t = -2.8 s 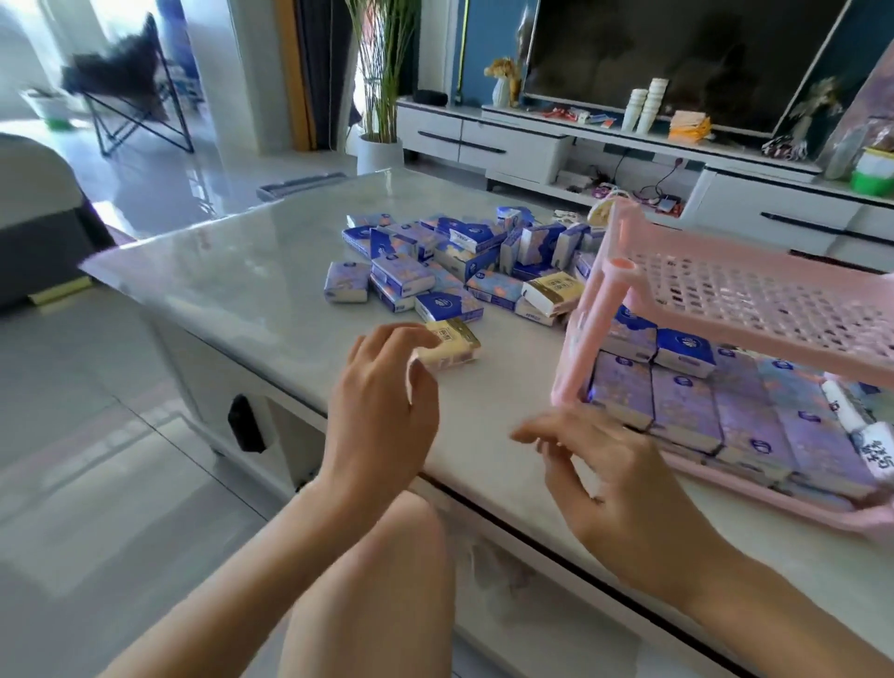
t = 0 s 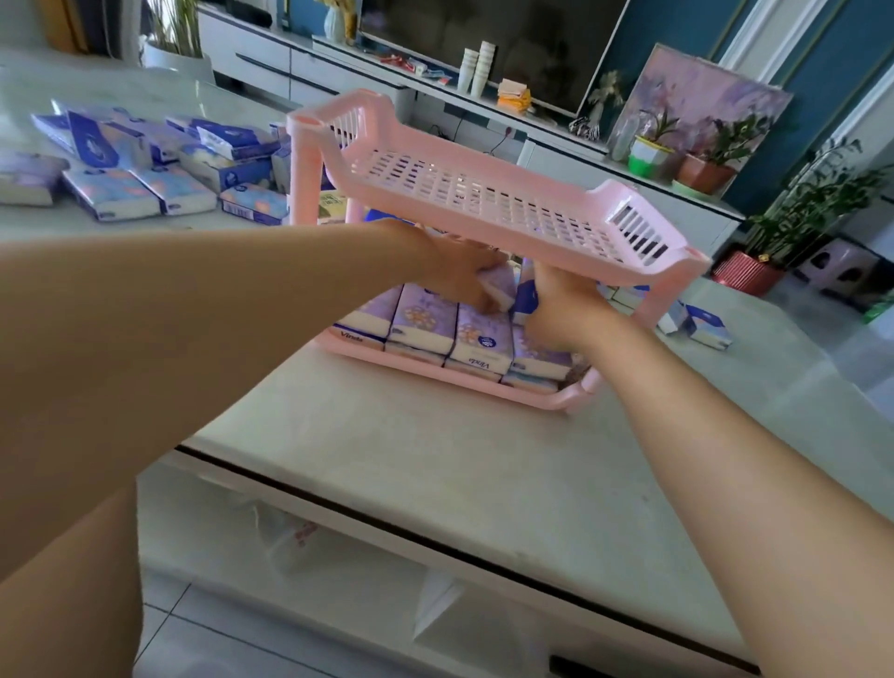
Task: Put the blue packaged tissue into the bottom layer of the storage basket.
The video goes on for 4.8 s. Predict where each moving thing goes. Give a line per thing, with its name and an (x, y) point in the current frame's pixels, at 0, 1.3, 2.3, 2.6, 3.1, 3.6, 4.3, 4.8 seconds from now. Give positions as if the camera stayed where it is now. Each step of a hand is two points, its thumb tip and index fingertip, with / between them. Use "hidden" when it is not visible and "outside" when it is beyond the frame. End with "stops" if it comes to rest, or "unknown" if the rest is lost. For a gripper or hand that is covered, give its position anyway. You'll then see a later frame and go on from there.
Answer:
lavender tissue pack: (25, 178) (25, 178) (25, 178) (25, 178) (25, 178) (25, 178) (36, 176) outside
light blue floral tissue pack: (112, 193) (112, 193) (112, 193) (112, 193) (112, 193) (112, 193) (82, 174) outside
left hand: (491, 305)/(495, 254) (470, 375)/(468, 345) (494, 300)/(493, 250) (500, 306)/(497, 265) (456, 308)/(460, 300) (107, 225)/(145, 212) (65, 191)/(39, 158) outside
right hand: (540, 315)/(531, 278) (526, 403)/(522, 350) (544, 319)/(526, 245) (540, 317)/(527, 288) (521, 335)/(488, 270) (205, 304)/(138, 260) (69, 185)/(105, 156) outside/(43, 112)

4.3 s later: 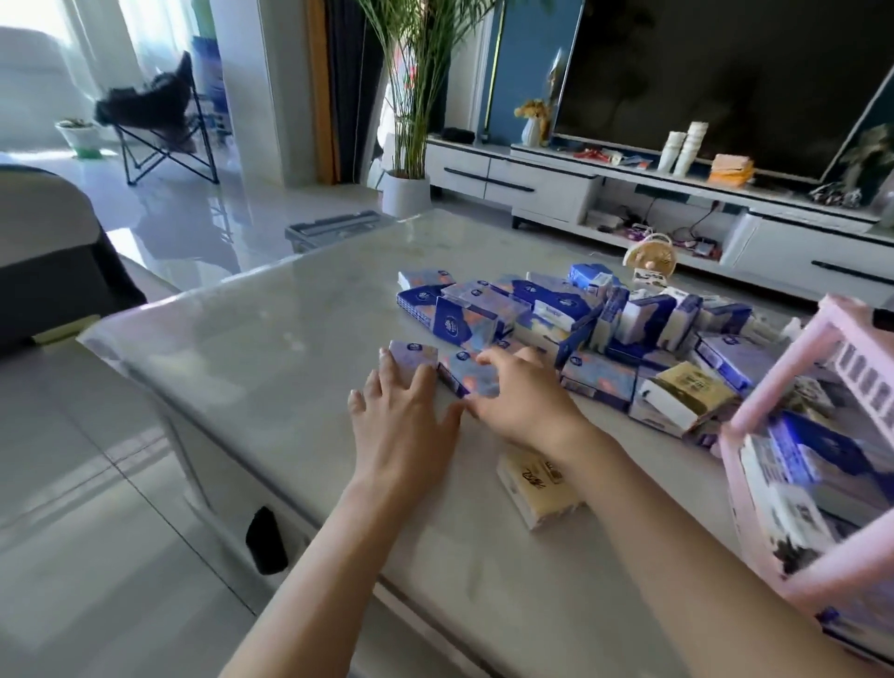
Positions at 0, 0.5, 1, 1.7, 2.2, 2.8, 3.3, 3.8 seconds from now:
lavender tissue pack: (413, 361) (403, 361) outside outside outside outside stops
light blue floral tissue pack: (469, 373) (481, 387) outside outside outside outside outside outside
left hand: (457, 391)/(431, 354) (414, 380)/(366, 345) unknown
right hand: (460, 384)/(476, 346) (454, 402)/(498, 353) unknown

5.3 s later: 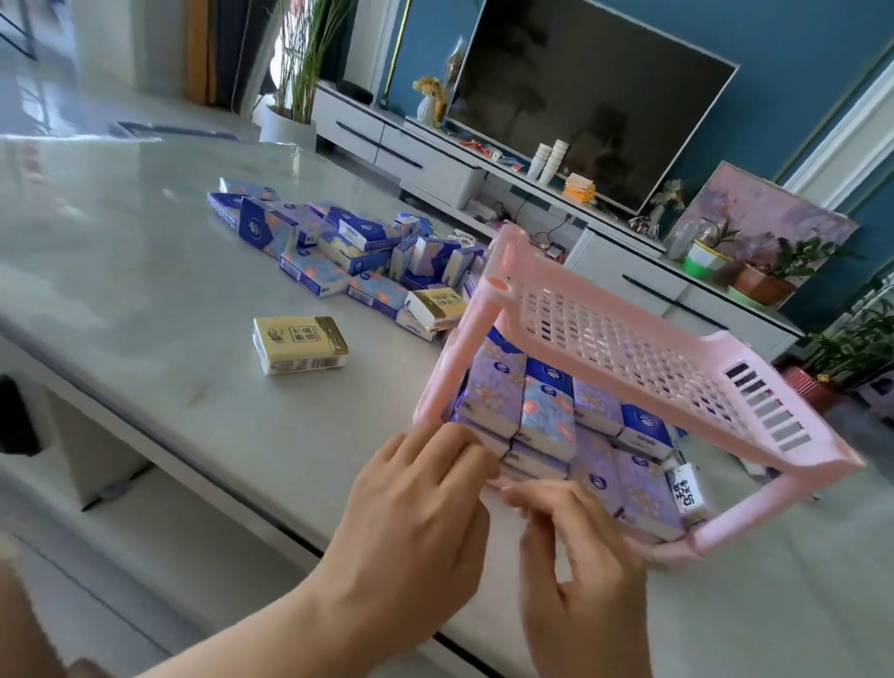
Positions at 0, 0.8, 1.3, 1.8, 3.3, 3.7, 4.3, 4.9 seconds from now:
light blue floral tissue pack: (314, 271) (324, 275) (278, 270) (240, 251) (583, 444) (577, 446) (566, 439) (575, 437)
blue floral tissue pack: (377, 292) (354, 291) (339, 290) (318, 260) (669, 499) (665, 478) (670, 471) (670, 471)
left hand: (466, 477)/(487, 472) (339, 284)/(299, 239) (291, 288)/(264, 213) (248, 285)/(226, 181) (621, 481)/(622, 423) (610, 482)/(619, 443) (580, 491)/(610, 427) (558, 492)/(594, 434)
right hand: (533, 504)/(492, 487) (361, 276)/(392, 235) (334, 281)/(370, 253) (304, 265)/(344, 242) (637, 545)/(678, 516) (636, 539)/(663, 505) (647, 568)/(637, 544) (643, 551)/(629, 522)

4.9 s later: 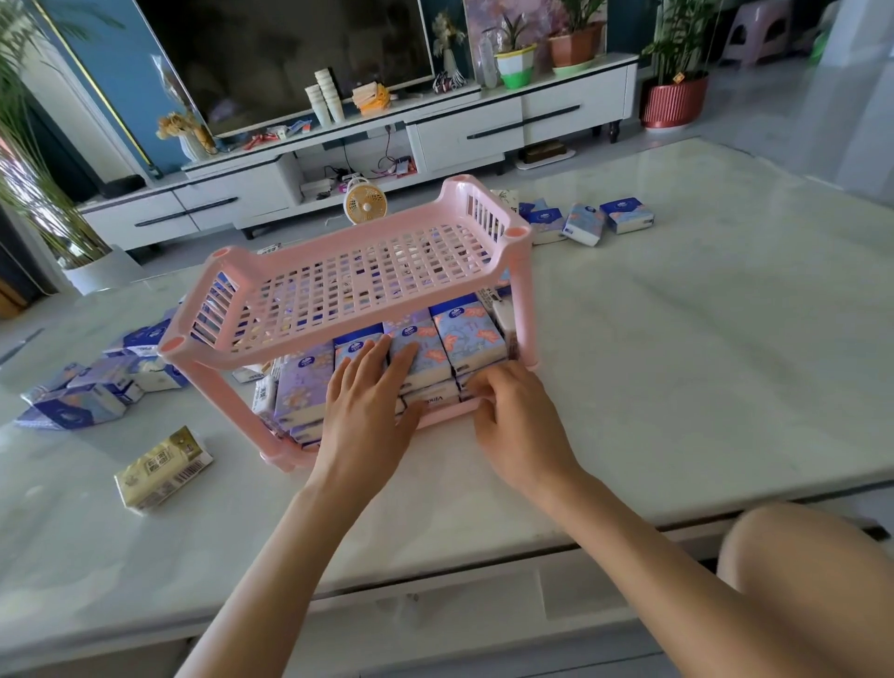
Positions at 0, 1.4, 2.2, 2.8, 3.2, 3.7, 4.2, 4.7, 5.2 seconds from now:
light blue floral tissue pack: (584, 224) (584, 224) (584, 224) (584, 224) (589, 229) (611, 247) (617, 379) (361, 454) (334, 369)
dark blue and pastel tissue pack: (627, 214) (627, 214) (627, 214) (627, 214) (627, 210) (645, 232) (639, 337) (405, 411) (389, 335)
pink two-tier storage basket: (363, 324) (391, 311) (392, 291) stops
left hand: (414, 408)/(404, 347) (299, 471)/(258, 407) (540, 406)/(569, 378) (620, 270)/(576, 225) (608, 275)/(578, 255) (634, 286)/(611, 270) (619, 396)/(582, 361) (389, 456)/(348, 469) (355, 332)/(318, 320)
right hand: (489, 398)/(472, 386) (502, 368)/(505, 280) (650, 328)/(639, 299) (649, 229)/(672, 183) (614, 222)/(617, 208) (640, 258)/(650, 233) (630, 367)/(644, 337) (434, 448)/(426, 391) (378, 360)/(385, 322)

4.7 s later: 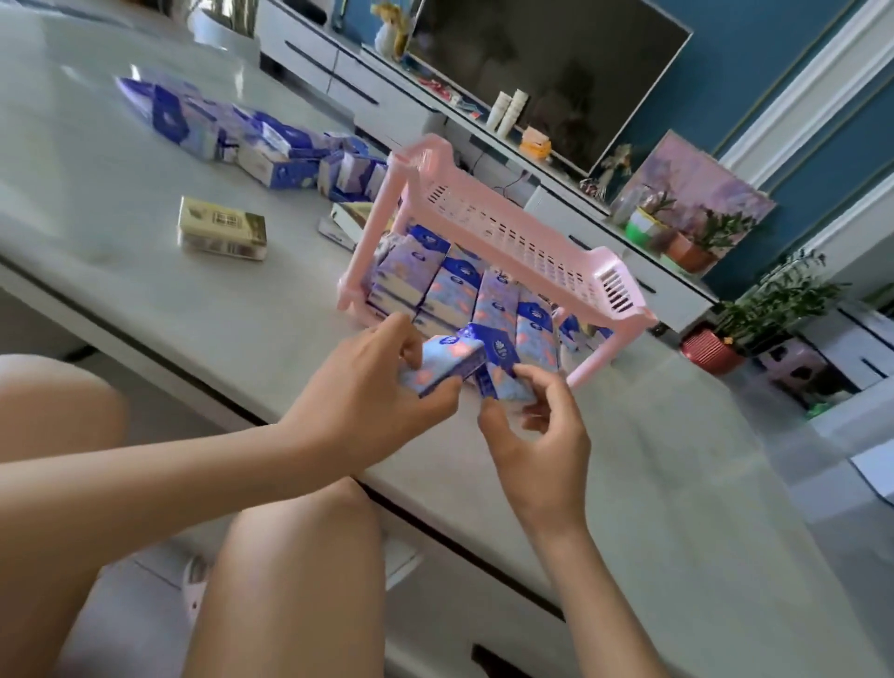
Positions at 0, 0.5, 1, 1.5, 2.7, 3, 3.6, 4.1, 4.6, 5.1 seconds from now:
light blue floral tissue pack: (443, 362) (446, 291) (448, 243) (434, 295) (353, 312) (361, 312) (426, 323) (451, 253) (387, 247) (418, 226)
dark blue and pastel tissue pack: (497, 363) (502, 307) (483, 295) (474, 300) hidden hidden (483, 298) (499, 288) (477, 269) (469, 267)
left hand: (463, 381)/(418, 364) (488, 282)/(469, 249) (436, 307)/(432, 278) (451, 287)/(420, 287) (357, 303)/(330, 287) (364, 303)/(336, 284) (444, 338)/(443, 315) (466, 275)/(463, 239) (446, 262)/(445, 231) (418, 275)/(435, 237)
right hand: (490, 406)/(507, 366) (476, 315)/(494, 296) (473, 299)/(492, 292) (466, 327)/(489, 283) (398, 304)/(408, 239) (388, 298)/(410, 233) (475, 319)/(502, 281) (484, 284)/(501, 272) (475, 270)/(481, 263) (492, 286)/(482, 263)

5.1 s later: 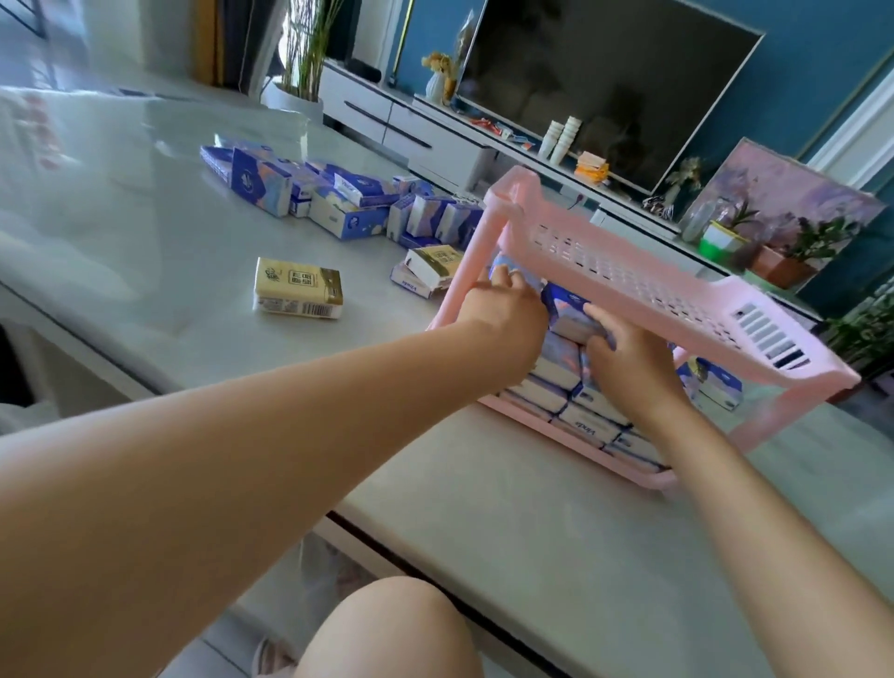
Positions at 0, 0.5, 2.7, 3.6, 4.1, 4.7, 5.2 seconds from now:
light blue floral tissue pack: (510, 270) hidden (516, 289) (516, 289) (516, 289) (516, 289) hidden
dark blue and pastel tissue pack: (260, 182) (260, 182) (260, 182) (260, 182) (260, 182) (265, 182) (226, 159)
dark blue and pastel tissue pack: (363, 187) (363, 187) (363, 187) (363, 187) (363, 187) (346, 178) (290, 166)
left hand: (511, 327)/(527, 280) (505, 317)/(518, 290) (534, 430)/(556, 370) (435, 307)/(448, 337) (309, 324)/(301, 228) (256, 177)/(290, 142) (225, 164)/(222, 155)
right hand: (599, 334)/(581, 306) (589, 337)/(560, 317) (553, 293)/(549, 310) (515, 372)/(486, 338) (333, 256)/(328, 212) (342, 179)/(382, 163) (227, 144)/(291, 118)

